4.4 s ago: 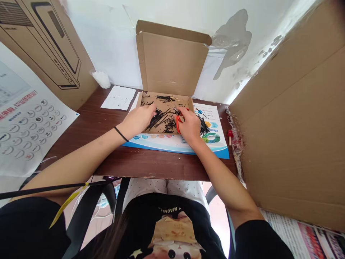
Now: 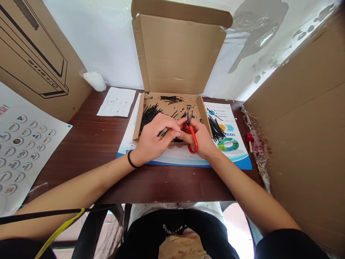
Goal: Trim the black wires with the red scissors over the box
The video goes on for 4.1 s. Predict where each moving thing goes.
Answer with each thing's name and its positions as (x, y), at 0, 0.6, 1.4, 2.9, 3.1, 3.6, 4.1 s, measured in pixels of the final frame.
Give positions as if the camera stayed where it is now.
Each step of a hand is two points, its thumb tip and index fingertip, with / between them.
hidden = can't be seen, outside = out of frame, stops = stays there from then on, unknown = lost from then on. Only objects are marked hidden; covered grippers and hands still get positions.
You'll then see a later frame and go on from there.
red-handled scissors: (191, 130) (190, 129) (199, 122) (188, 131) (190, 127) (185, 132) (185, 133)
short black wire: (164, 132) (171, 131) (172, 131) (172, 122) (162, 125) (169, 126) (168, 128)
left hand: (181, 132)/(178, 133) (177, 118)/(176, 120) (175, 116)/(172, 121) (176, 117)/(174, 123) (171, 115)/(170, 121) (168, 125)/(169, 126) (167, 124)/(168, 128)
right hand: (174, 137)/(177, 127) (174, 130)/(176, 126) (183, 120)/(188, 117) (172, 135)/(176, 129) (178, 127)/(180, 119) (183, 130)/(182, 123) (187, 128)/(183, 123)

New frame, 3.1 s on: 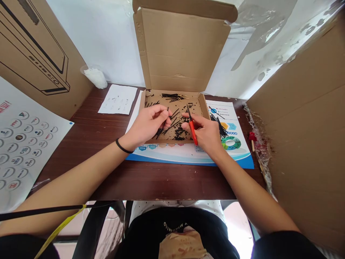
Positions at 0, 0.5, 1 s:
red-handled scissors: (191, 125) (187, 130) (186, 131)
short black wire: (163, 123) (171, 124) (170, 126)
left hand: (173, 112)/(172, 119) (170, 123)/(170, 124) (168, 121)/(169, 126)
right hand: (180, 125)/(182, 117) (185, 128)/(184, 121) (189, 126)/(184, 121)

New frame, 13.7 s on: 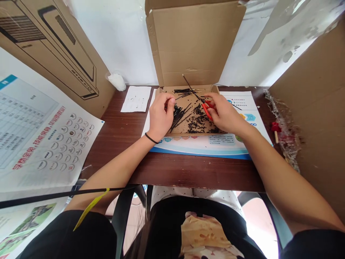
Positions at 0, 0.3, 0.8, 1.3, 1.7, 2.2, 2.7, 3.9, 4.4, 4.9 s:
red-handled scissors: (205, 106) (206, 107) (200, 118) (195, 123) (202, 118) (201, 119) (201, 119) (201, 121) (200, 124) (205, 124)
short black wire: (189, 85) (191, 81) (188, 107) (184, 112) (182, 115) (183, 117) (182, 118) (184, 116) (180, 123) (181, 123)
left hand: (172, 98)/(175, 103) (174, 102)/(177, 104) (184, 104)/(181, 106) (185, 105)/(183, 108) (182, 106)/(186, 108) (190, 107)/(190, 110) (190, 107)/(189, 111) (192, 110)/(188, 111) stops
right hand: (208, 111)/(202, 96) (198, 111)/(203, 95) (186, 120)/(193, 116) (184, 123)/(187, 120) (191, 116)/(194, 109) (189, 118)/(192, 114) (189, 118)/(193, 116) (188, 119)/(192, 117) stops

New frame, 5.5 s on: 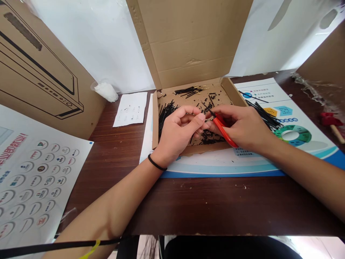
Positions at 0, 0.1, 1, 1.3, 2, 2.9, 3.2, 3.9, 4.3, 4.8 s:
short black wire: (194, 131) (194, 131) (200, 117) (187, 118) (188, 119) stops
right hand: (202, 127)/(206, 123) (203, 127)/(206, 122) (206, 124)/(206, 116) (212, 120)/(210, 115) (212, 119)/(210, 116) (209, 123)/(210, 119) (208, 124)/(208, 119) (212, 121)/(210, 119) stops

